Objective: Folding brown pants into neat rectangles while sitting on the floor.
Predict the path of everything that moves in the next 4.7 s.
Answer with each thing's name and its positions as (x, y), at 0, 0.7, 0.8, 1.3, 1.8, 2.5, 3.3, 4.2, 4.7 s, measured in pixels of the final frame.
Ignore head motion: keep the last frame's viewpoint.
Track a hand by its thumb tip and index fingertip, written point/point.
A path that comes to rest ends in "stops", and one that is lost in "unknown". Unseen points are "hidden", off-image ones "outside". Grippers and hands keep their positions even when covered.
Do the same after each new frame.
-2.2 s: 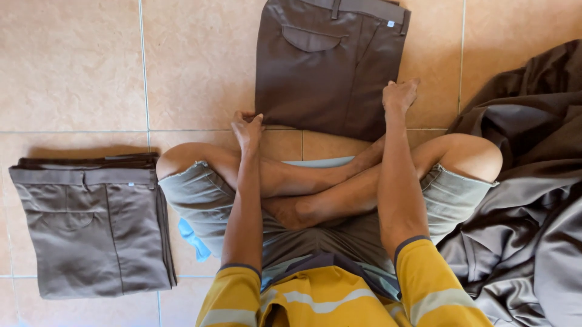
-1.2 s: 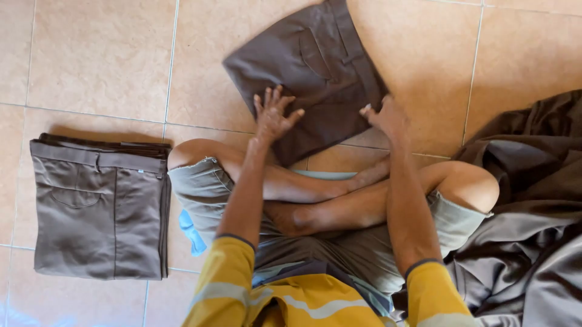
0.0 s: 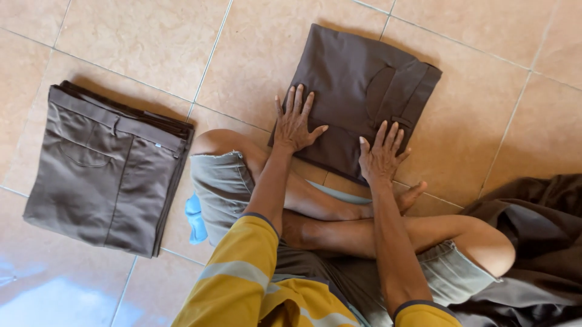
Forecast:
brown pants: (353, 102) (361, 108) (361, 108) (361, 108) (334, 122) (344, 118) (388, 85) (389, 86) (389, 93)
left hand: (326, 130)/(311, 94) (325, 107)/(312, 79) (324, 107)/(313, 77) (327, 128)/(309, 98) (324, 175)/(293, 149) (330, 166)/(301, 139) (335, 90)/(318, 71) (332, 90)/(316, 75) (332, 99)/(319, 86)
right hand: (362, 140)/(385, 124) (365, 141)/(386, 126) (364, 141)/(387, 126) (370, 150)/(391, 135) (380, 146)/(390, 138) (394, 137)/(408, 139) (422, 115)/(440, 122) (433, 114)/(452, 115) (433, 115)/(448, 116)

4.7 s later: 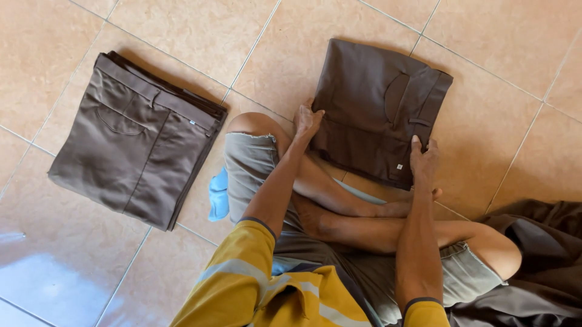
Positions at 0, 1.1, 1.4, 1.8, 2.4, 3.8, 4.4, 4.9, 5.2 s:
brown pants: (377, 111) (146, 181) (57, 212) (90, 188) (69, 159) hidden hidden hidden hidden
left hand: (323, 111)/(312, 97) (107, 216)/(96, 211) (49, 254)/(43, 254) (99, 228)/(82, 235) (116, 199)/(79, 202) (486, 196)/(492, 149) outside outside outside
right hand: (416, 135)/(430, 138) (246, 131)/(242, 117) (149, 143)/(147, 130) (157, 142)/(152, 119) (137, 154)/(137, 126) (526, 256)/outside outside outside outside

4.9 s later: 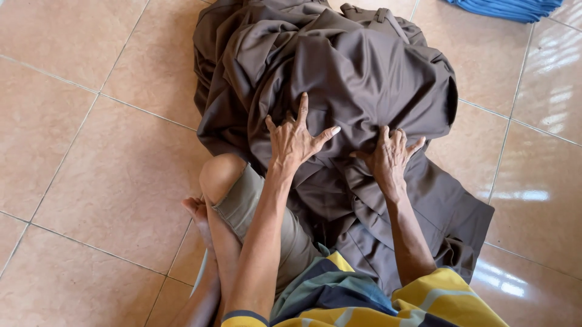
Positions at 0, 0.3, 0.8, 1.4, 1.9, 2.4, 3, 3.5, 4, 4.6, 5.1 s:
brown pants: (364, 95) (364, 104) (366, 114) (342, 99) (160, 158) (149, 238) (118, 299) (139, 281) outside (115, 277) outside
left hand: (334, 130)/(304, 94) (340, 134)/(303, 119) (307, 143)/(300, 142) (248, 142)/(228, 130) (86, 276)/(63, 284) (156, 298)/(113, 323) (144, 291)/(141, 295) (168, 286)/(161, 283) outside (158, 298)/(120, 321) outside
right hand: (355, 159)/(382, 128) (344, 170)/(353, 169) (294, 196)/(308, 180) (253, 127)/(263, 112) (137, 224)/(124, 206) (160, 213)/(157, 180) (187, 307)/(170, 304) (168, 228)/(156, 223) (150, 225)/(143, 217) (188, 248)/(169, 226) outside

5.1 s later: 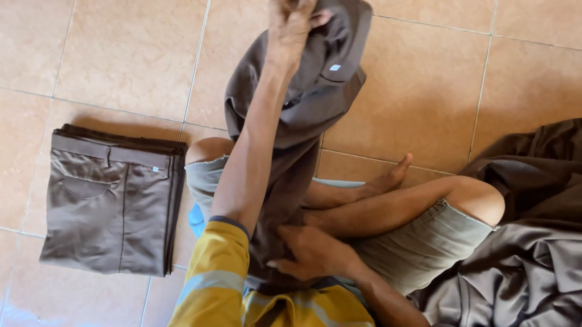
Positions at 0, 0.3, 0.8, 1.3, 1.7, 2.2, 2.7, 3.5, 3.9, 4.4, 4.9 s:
brown pants: (291, 123) (296, 138) (294, 150) (281, 154) (283, 159) (285, 162) (283, 165) (278, 167) (272, 161) (274, 158) (274, 165)
left hand: outside (343, 122)/(313, 81) (301, 145)/(308, 141) (281, 112)/(297, 87) (308, 131)/(304, 113) (304, 122)/(296, 127) (321, 130)/(298, 88) (280, 106)/(281, 107) (238, 104)/(244, 109) (264, 79)/(262, 71) (310, 111)/(315, 101)
right hand: (277, 261)/(282, 236) (293, 249)/(297, 227) (339, 140)/(353, 133) (330, 131)/(339, 129) (378, 99)/(378, 107) (336, 120)/(338, 123) (334, 123)/(334, 114) (324, 119)/(330, 104) (317, 154)/(337, 147) (327, 130)/(336, 120) (325, 128)/(320, 119)

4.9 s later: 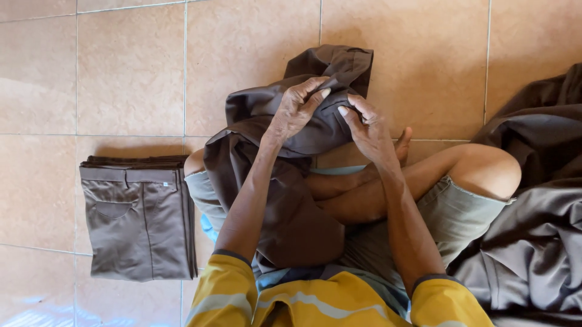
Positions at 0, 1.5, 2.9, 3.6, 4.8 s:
brown pants: (286, 150) (288, 131) (352, 54) (361, 53) (357, 60)
left hand: (329, 91)/(334, 80) (243, 43)/(238, 46) (221, 77)/(216, 77) (206, 82)/(211, 87) (224, 74)/(216, 75)
right hand: (344, 111)/(339, 100) (329, 161)/(312, 143) (483, 48)/(496, 32) (405, 75)/(403, 66) (466, 79)/(460, 73)

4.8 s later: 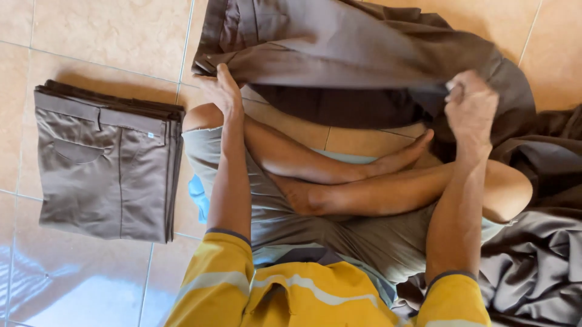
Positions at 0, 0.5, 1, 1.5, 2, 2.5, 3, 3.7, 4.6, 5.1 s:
brown pants: (359, 62) (374, 64) (376, 66) (374, 68) (374, 69) (357, 94) (333, 103) (351, 85) (309, 83) (220, 79)
left hand: (219, 66)/(209, 66) (239, 81)/(223, 58) (247, 74)/(247, 67) (244, 82)/(218, 66) (228, 66)/(213, 42) (278, 61)/(278, 66) (201, 73)/(198, 82) (212, 64)/(213, 68) (272, 117)/(272, 92) (276, 117)/(272, 89)
right hand: (461, 89)/(457, 82) (474, 77)/(472, 69) (493, 79)/(498, 70) (442, 93)/(444, 87) (450, 94)/(449, 86) (416, 115)/(426, 93) (393, 160)/(405, 135) (579, 53)/outside (392, 122)/(386, 117) (362, 117)/(368, 97)

